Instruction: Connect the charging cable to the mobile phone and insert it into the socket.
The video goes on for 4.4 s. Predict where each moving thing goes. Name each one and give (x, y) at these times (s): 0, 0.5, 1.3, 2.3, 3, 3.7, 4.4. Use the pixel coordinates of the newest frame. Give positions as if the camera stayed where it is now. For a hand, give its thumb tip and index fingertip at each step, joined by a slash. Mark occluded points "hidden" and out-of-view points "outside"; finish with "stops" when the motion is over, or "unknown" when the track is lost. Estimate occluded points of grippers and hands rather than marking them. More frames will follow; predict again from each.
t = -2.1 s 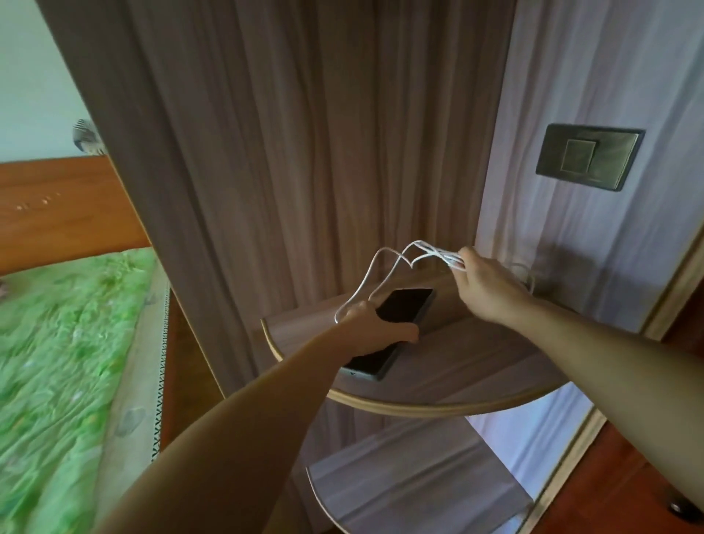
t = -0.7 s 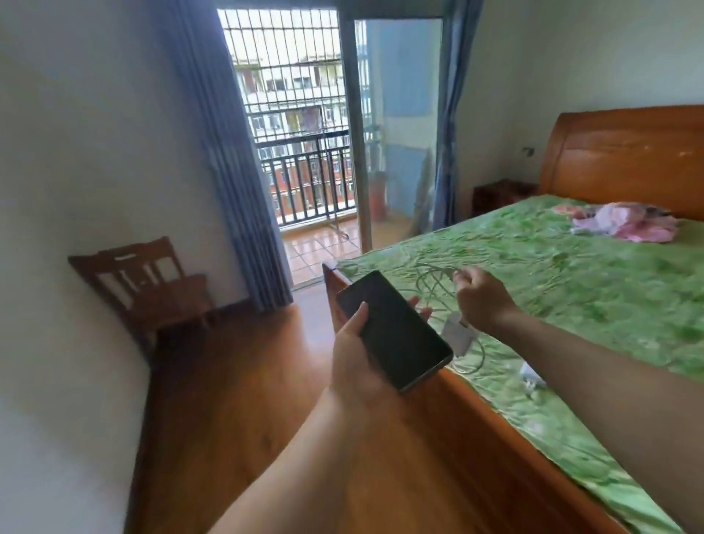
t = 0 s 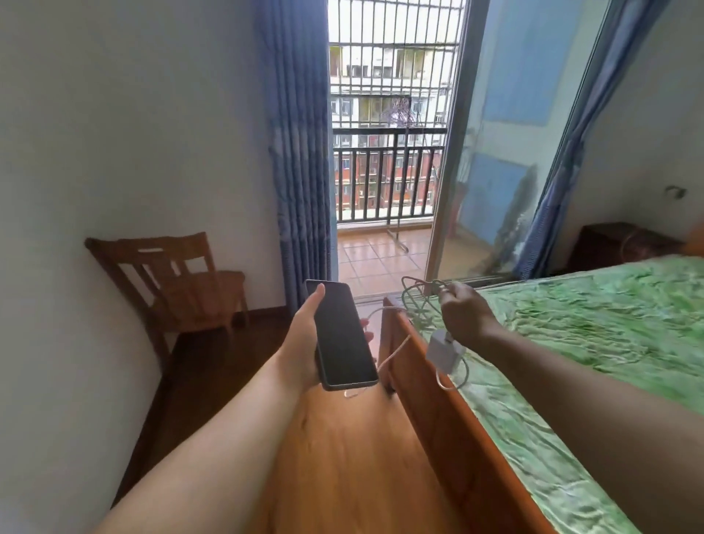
black smartphone: (342, 335) (343, 232) (368, 175) (474, 167) (553, 167) (613, 175) (647, 173)
white charger with cable: (443, 351) (397, 243) (397, 190) (483, 181) (559, 179) (630, 183) (660, 180)
left hand: (324, 289)/(362, 315) (331, 199)/(353, 225) (369, 158)/(376, 176) (482, 156)/(482, 167) (560, 155)/(561, 168) (619, 164)/(621, 177) (652, 162)/(656, 177)
right hand: (442, 289)/(437, 304) (396, 209)/(395, 216) (400, 173)/(398, 176) (495, 169)/(491, 171) (575, 167)/(571, 169) (644, 172)/(639, 176) (659, 175)/(658, 178)

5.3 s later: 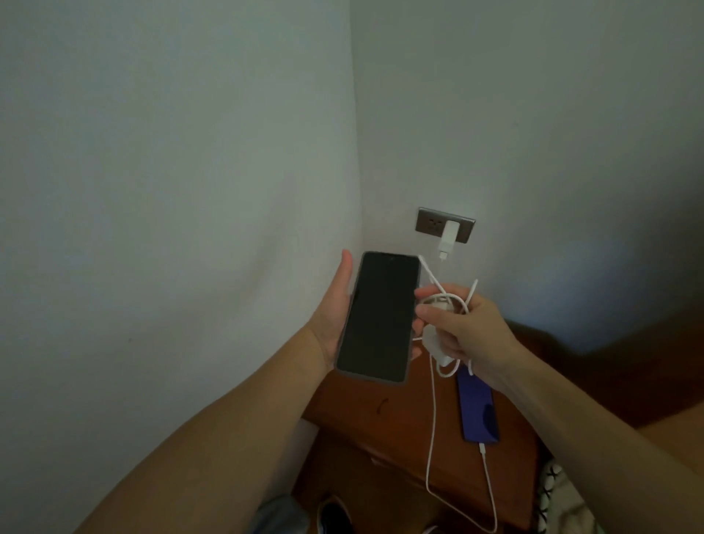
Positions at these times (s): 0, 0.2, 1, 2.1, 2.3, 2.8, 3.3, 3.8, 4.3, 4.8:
black smartphone: (378, 317) (376, 319) (349, 279) (342, 320) (347, 327) (347, 361) (345, 375) (348, 377) (352, 345) (363, 352)
white charger with cable: (438, 342) (433, 332) (437, 324) (396, 363) (406, 364) (385, 388) (388, 389) (396, 400) (379, 381) (381, 390)
left hand: (356, 253)/(419, 297) (349, 259)/(416, 295) (318, 222)/(397, 254) (319, 272)/(374, 290) (337, 283)/(377, 308) (354, 333)/(365, 355) (355, 351)/(364, 376) (352, 352)/(363, 370) (330, 317)/(365, 330) (333, 327)/(372, 329)
right hand: (420, 307)/(412, 299) (416, 308)/(409, 296) (443, 265)/(428, 280) (411, 291)/(394, 320) (404, 307)/(403, 334) (386, 378)/(386, 399) (382, 391)/(400, 406) (389, 344)/(392, 351) (391, 355)/(378, 356) (389, 381)/(378, 396)

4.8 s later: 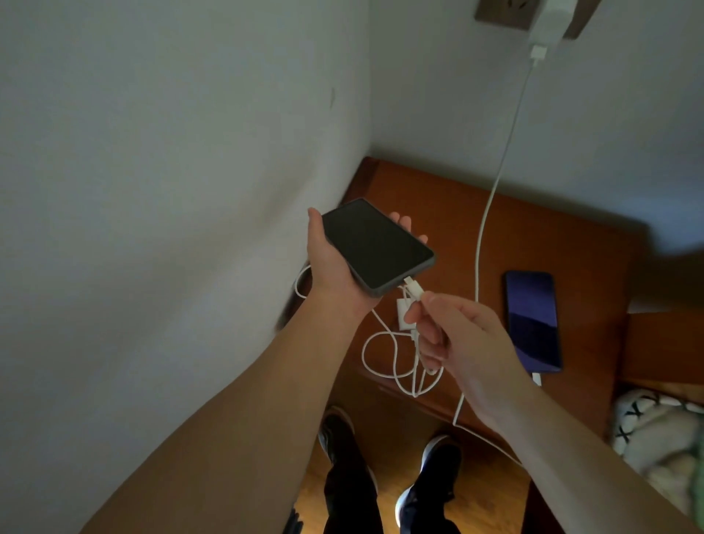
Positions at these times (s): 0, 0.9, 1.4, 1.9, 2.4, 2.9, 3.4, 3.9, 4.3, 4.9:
black smartphone: (375, 244) (328, 274) (336, 293) (336, 295) (366, 311) (363, 314) (362, 309) (355, 312) stops
white charger with cable: (408, 314) (406, 309) (395, 304) (411, 293) (472, 199) (468, 219) (454, 209) (489, 69) (499, 3) (515, 11)
left hand: (319, 206)/(389, 211) (319, 243)/(345, 249) (327, 262)/(356, 273) (334, 281)/(347, 279) (372, 305)/(372, 292) (370, 299)/(367, 286) (361, 297)/(354, 275) (463, 69)/(488, 89) (502, 17)/(505, 50) (520, 17)/(507, 41)
right hand: (422, 296)/(404, 326) (417, 308)/(421, 308) (378, 307)/(415, 296) (397, 299)/(419, 287) (447, 214)/(467, 176) (444, 238)/(471, 198) (435, 196)/(434, 198) (489, 54)/(479, 61) (519, 4)/(506, 15) (515, 51)/(534, 20)

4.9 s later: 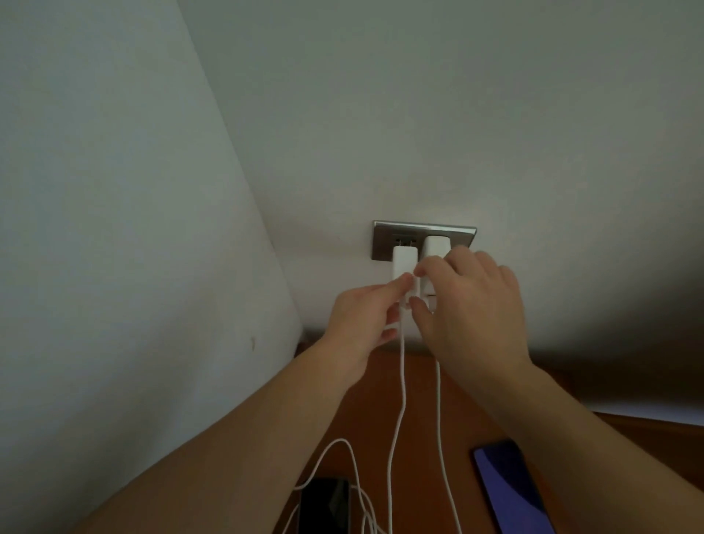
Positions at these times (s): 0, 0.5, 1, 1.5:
right hand: (416, 302)/(423, 280) (422, 281)/(428, 275) (416, 278)/(418, 274) (417, 275)/(421, 270)

